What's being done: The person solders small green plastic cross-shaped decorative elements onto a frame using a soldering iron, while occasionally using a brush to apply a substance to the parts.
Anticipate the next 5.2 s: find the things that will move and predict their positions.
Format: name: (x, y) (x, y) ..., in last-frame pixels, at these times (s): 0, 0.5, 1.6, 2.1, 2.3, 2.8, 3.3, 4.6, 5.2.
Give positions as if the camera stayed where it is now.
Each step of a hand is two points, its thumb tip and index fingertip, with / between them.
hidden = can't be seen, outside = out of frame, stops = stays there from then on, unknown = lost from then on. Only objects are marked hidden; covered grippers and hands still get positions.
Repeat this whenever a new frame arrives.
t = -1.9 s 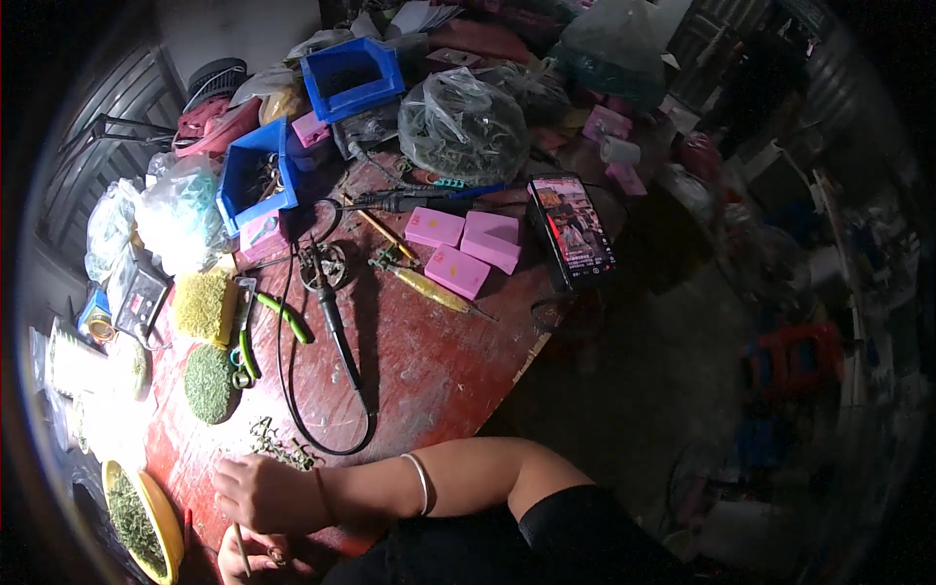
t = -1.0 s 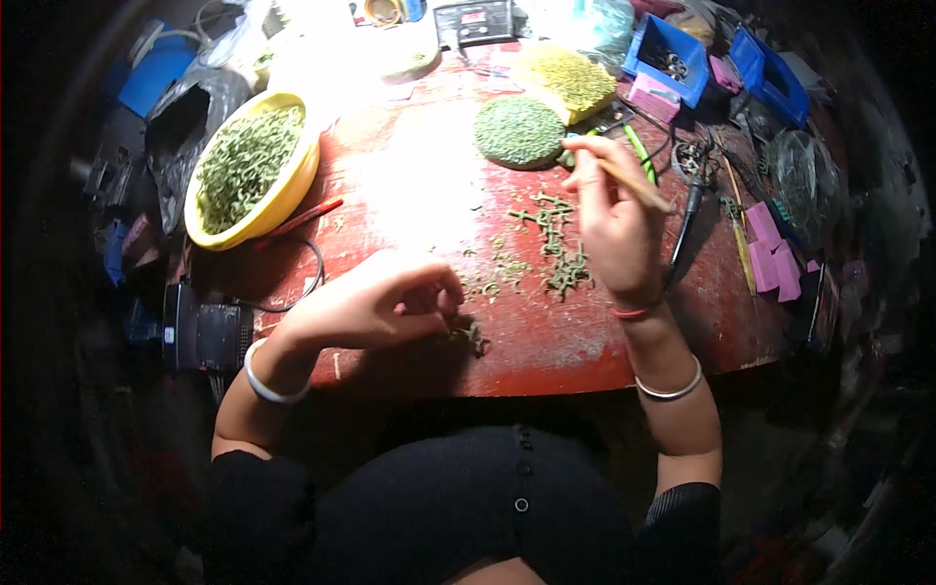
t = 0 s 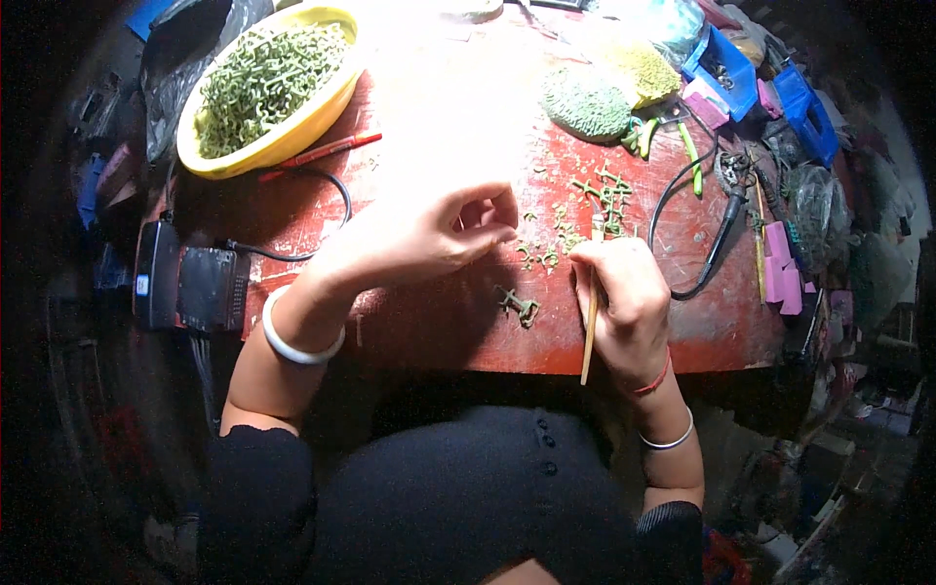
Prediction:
wooden-handled craft knife: (594, 300) (603, 290) (572, 253) (566, 246) (606, 248) (668, 241) (640, 257) (627, 268) (634, 264)
tiny curved green plastic piece: hidden hidden hidden hidden (559, 207) (539, 209) (540, 208) (535, 204) (532, 204)
left hand: (510, 233)/(499, 226) (500, 221)/(497, 212) (490, 238)/(490, 218) (505, 260)/(504, 239) (530, 230)/(538, 209) (522, 218)/(531, 200) (523, 213)/(530, 187) (519, 210)/(526, 188) (519, 215)/(525, 195)
right hand: (584, 269)/(581, 250) (593, 255)/(594, 234) (572, 238)/(560, 210) (571, 236)/(561, 207) (566, 222)/(579, 195) (630, 217)/(598, 174) (583, 236)/(570, 206) stops

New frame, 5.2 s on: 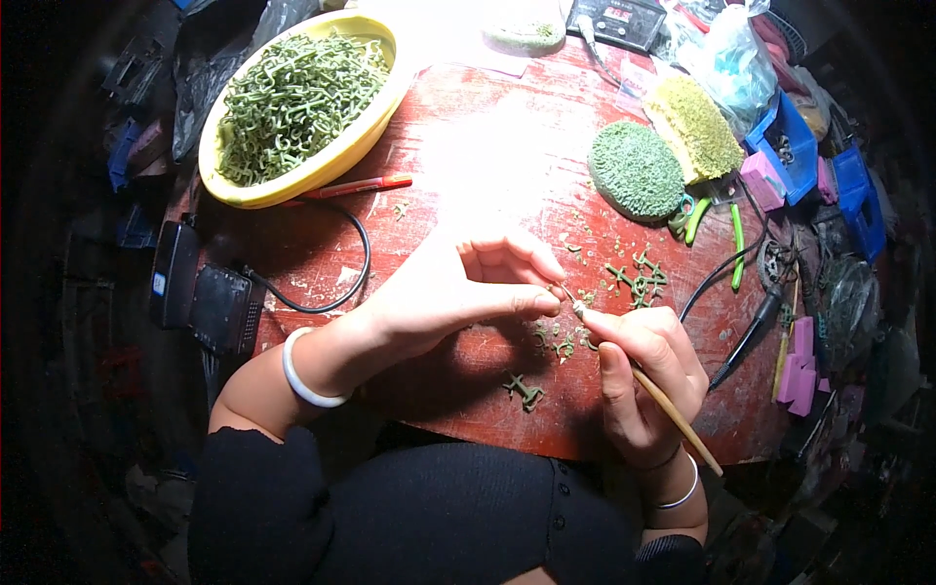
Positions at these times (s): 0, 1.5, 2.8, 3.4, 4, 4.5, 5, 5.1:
wooden-handled craft knife: (646, 383) (593, 351) (562, 327) (735, 352) (780, 342) (739, 339) stops
black soldering iron: (763, 314) (763, 314) (763, 314) (763, 314) (805, 301) (733, 267) (740, 262) (741, 265)
tiny curved green plastic piece: (559, 290) (531, 257) hidden hidden hidden hidden hidden hidden
left hand: (542, 301)/(554, 277) (520, 258)/(517, 235) (508, 318)/(516, 301) (511, 335)/(520, 329) (510, 294)/(521, 287) (507, 343)/(529, 325) (522, 332)/(535, 317) (521, 338)/(533, 323)
right hand: (600, 345)/(596, 313) (564, 336)/(551, 314) (550, 332)/(548, 314) (727, 310)/(740, 314) (776, 305)/(789, 310) (725, 295)/(749, 282) stops

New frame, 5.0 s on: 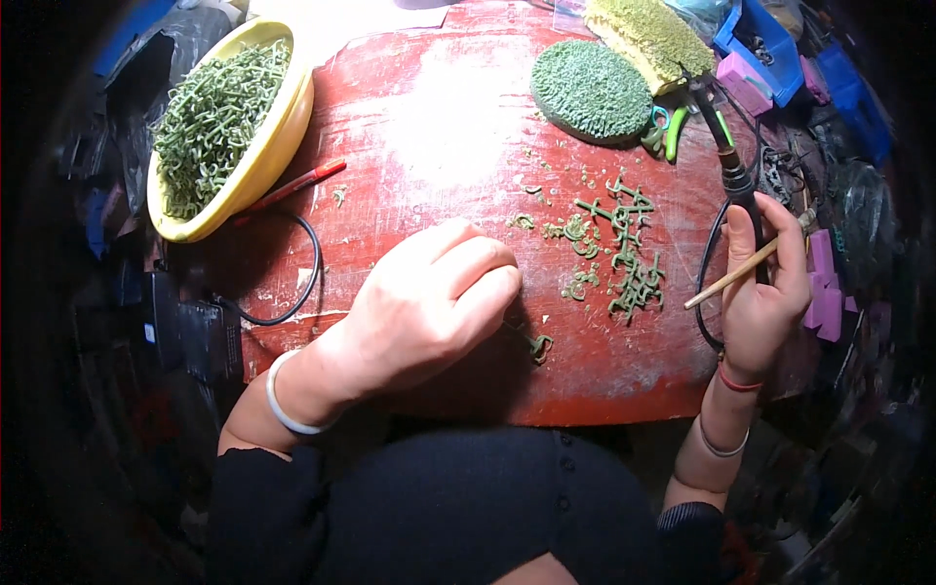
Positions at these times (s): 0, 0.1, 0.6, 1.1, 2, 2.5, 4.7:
wooden-handled craft knife: (753, 260) (753, 264) (731, 249) (731, 247) (723, 276) (706, 293) (684, 308)
black soldering iron: (734, 175) (735, 179) (695, 183) (695, 185) (668, 205) (632, 243) (602, 287)
green branched plastic frame: (534, 342) (534, 342) (534, 342) (534, 342) (534, 342) (534, 342) (519, 312)
left hand: (494, 299)/(502, 280) (494, 305)/(502, 287) (493, 308)/(509, 302) (486, 336)/(507, 311) (478, 338)/(498, 320) (477, 336)/(495, 319) (466, 313)/(476, 304)
right hand: (729, 211)/(754, 197) (729, 214)/(753, 201) (703, 217)/(726, 205) (703, 216)/(724, 205) (681, 235)/(712, 222) (654, 270)/(682, 248) (629, 307)/(657, 286)

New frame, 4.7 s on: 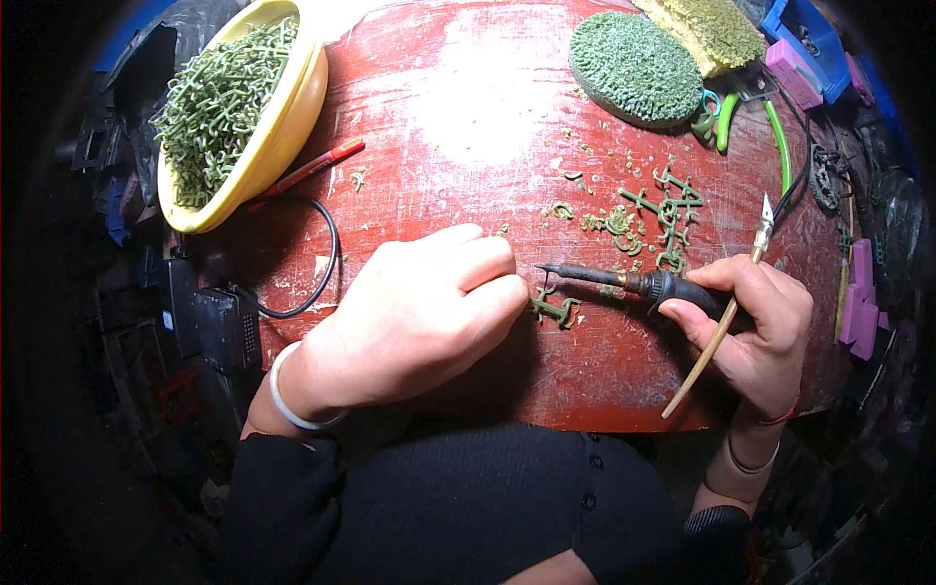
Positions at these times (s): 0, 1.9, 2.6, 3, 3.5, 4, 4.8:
wooden-handled craft knife: (728, 314) (741, 316) (783, 266) (787, 266) (794, 325) (769, 320) (767, 316)
black soldering iron: (643, 285) (655, 274) (741, 176) (747, 174) (729, 241) (680, 262) (677, 260)
green branched plastic frame: (553, 309) (555, 310) (560, 262) (561, 252) stops
left hand: (494, 306)/(505, 298) (496, 309)/(508, 298) (494, 263)/(512, 247) (491, 254)/(511, 239) (488, 255)/(506, 231) (495, 250)/(511, 236) (493, 254)/(514, 235)
right hand: (670, 308)/(702, 287) (683, 302)/(714, 279) (758, 220)/(776, 206) (764, 219)/(782, 207) (730, 277)/(780, 247) (684, 299)/(742, 265) (683, 293)/(739, 263)

